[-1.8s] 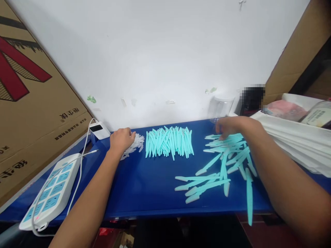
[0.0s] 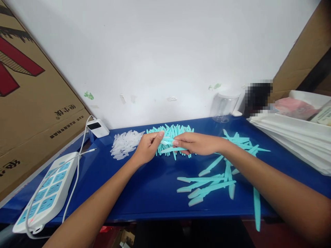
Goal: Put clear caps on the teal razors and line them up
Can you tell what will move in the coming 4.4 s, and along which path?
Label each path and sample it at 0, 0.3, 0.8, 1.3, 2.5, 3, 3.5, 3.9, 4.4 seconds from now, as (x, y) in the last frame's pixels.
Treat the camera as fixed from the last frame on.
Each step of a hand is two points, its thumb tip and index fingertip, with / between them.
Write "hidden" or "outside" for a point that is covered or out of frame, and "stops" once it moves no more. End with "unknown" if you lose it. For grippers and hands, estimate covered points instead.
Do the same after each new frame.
bunch of teal razors: (174, 144) (176, 135) (190, 125) (173, 135) (195, 126) (190, 123) (174, 127) (174, 129) (179, 125)
clear plastic cap: (162, 140) (141, 123) hidden hidden hidden hidden hidden hidden hidden
left hand: (164, 133)/(155, 146) (137, 118)/(135, 133) (138, 128)/(134, 135) (157, 129)/(156, 138) (144, 126)/(143, 129) (187, 152)/(184, 161) (171, 135)/(165, 135) (157, 124)/(159, 135) (131, 121)/(130, 130)
right hand: (171, 145)/(185, 150) (179, 135)/(193, 137) (191, 125)/(197, 130) (178, 132)/(182, 137) (189, 114)/(191, 120) (191, 102)/(192, 118) (167, 128)/(172, 137) (166, 132)/(170, 144) (177, 128)/(177, 134)

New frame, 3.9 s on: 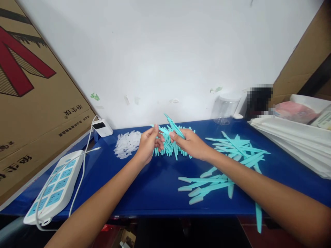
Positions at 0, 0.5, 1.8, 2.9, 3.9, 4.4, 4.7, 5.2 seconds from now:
bunch of teal razors: (176, 130) (180, 126) (195, 133) hidden hidden hidden hidden hidden
bunch of teal razors: hidden hidden hidden (226, 143) (221, 144) (220, 141) (220, 132) (216, 122)
left hand: (160, 125)/(161, 136) (134, 121)/(133, 130) (133, 131)/(130, 133) (131, 130)/(126, 133) (144, 131)/(138, 134) stops
right hand: (168, 133)/(172, 144) (179, 130)/(179, 135) (193, 136)/(195, 147) (211, 136)/(211, 132) (222, 149)/(221, 142) (218, 143)/(223, 143) (215, 131)/(221, 132) (207, 125)/(212, 126)

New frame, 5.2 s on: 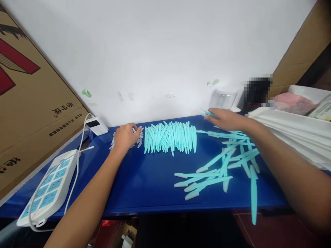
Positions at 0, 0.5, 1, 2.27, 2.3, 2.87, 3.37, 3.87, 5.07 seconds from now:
bunch of teal razors: (213, 116) (214, 123) (185, 139) (181, 146) (181, 146) (179, 146) (198, 125) (180, 138) (178, 144)
left hand: (141, 128)/(137, 132) (142, 127)/(137, 132) (174, 142)/(172, 145) (170, 137)/(170, 146) (170, 137)/(170, 145) (170, 137)/(166, 147) (155, 124)/(156, 135) (165, 129)/(166, 138) (160, 131)/(157, 143)
right hand: (204, 119)/(208, 120) (208, 128)/(215, 127) (184, 148)/(187, 150) (178, 149)/(188, 160) (178, 149)/(186, 160) (179, 153)/(181, 161) (192, 131)/(195, 138) (174, 144)/(181, 152) (174, 144)/(178, 156)

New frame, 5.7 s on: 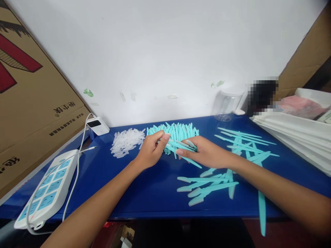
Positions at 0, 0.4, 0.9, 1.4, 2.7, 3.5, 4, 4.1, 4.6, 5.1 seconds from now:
bunch of teal razors: (182, 149) (180, 144) (202, 131) (202, 129) (184, 146) (188, 154) (182, 154) stops
left hand: (169, 136)/(160, 146) (157, 126)/(151, 138) (144, 125)/(140, 134) (140, 127)/(134, 130) (179, 146)/(172, 153) (176, 140)/(170, 152) (175, 138)/(168, 151) (175, 137)/(168, 150) (174, 137)/(166, 149) (173, 136)/(165, 150)
right hand: (176, 155)/(182, 161) (180, 149)/(187, 158) (198, 129)/(204, 138) (195, 131)/(202, 136) (184, 142)/(191, 151) (180, 155)/(194, 158) (181, 148)/(189, 158) (181, 144)/(186, 155) (177, 151)/(189, 160) (176, 156)/(179, 162)

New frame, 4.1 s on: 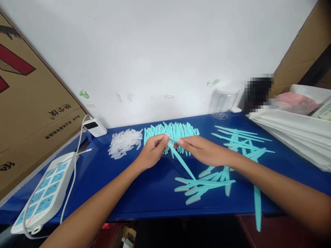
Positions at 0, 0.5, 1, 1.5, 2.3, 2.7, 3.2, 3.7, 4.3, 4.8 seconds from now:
bunch of teal razors: (180, 153) (182, 153) (180, 153) (185, 145) (201, 139) hidden hidden hidden hidden hidden
bunch of teal razors: hidden hidden hidden hidden (235, 131) (233, 134) (232, 133) (232, 123) (186, 142) (184, 143)
clear plastic cap: hidden (167, 140) (166, 139) (136, 120) hidden hidden hidden hidden hidden hidden
left hand: (171, 137)/(165, 150) (170, 136)/(163, 149) (169, 135)/(161, 149) (136, 116)/(131, 130) (130, 129)/(124, 133) (137, 128)/(130, 130) (139, 128)/(134, 131) (141, 127)/(136, 132) (173, 141)/(171, 150) (173, 139)/(167, 153)
right hand: (177, 143)/(183, 154) (173, 151)/(185, 159) (172, 155)/(175, 162) (177, 145)/(185, 153) (218, 125)/(223, 123) (227, 136)/(233, 134) (225, 137)/(233, 134) (219, 126)/(227, 126) (183, 149)/(185, 149) (179, 149)/(179, 144)

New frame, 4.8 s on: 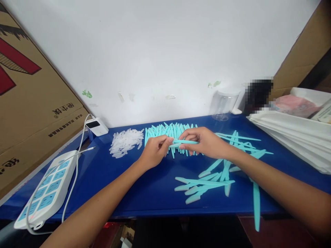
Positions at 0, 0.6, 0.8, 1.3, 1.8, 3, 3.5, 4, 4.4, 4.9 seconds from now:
bunch of teal razors: (185, 143) (182, 143) (181, 143) (181, 143) (197, 127) hidden hidden hidden hidden hidden
bunch of teal razors: hidden hidden hidden hidden hidden (227, 137) (206, 126) (183, 145) (186, 149) (186, 146)
clear plastic cap: hidden hidden hidden hidden hidden hidden (190, 127) (169, 143) (170, 145) (168, 140)
left hand: (174, 139)/(167, 152) (172, 139)/(164, 148) (171, 138)/(166, 148) (172, 140)/(163, 149) (147, 125)/(142, 134) (147, 131)/(143, 131) (161, 135)/(158, 138) (173, 143)/(170, 151) (173, 141)/(166, 153) (166, 134)/(158, 145)
right hand: (180, 149)/(180, 144) (179, 145)/(188, 153) (179, 144)/(187, 151) (178, 145)/(181, 150) (194, 127)/(197, 133) (228, 141)/(232, 139) (204, 131)/(210, 133) (184, 148)/(188, 151) (186, 154)/(193, 158) (190, 150)/(201, 154)

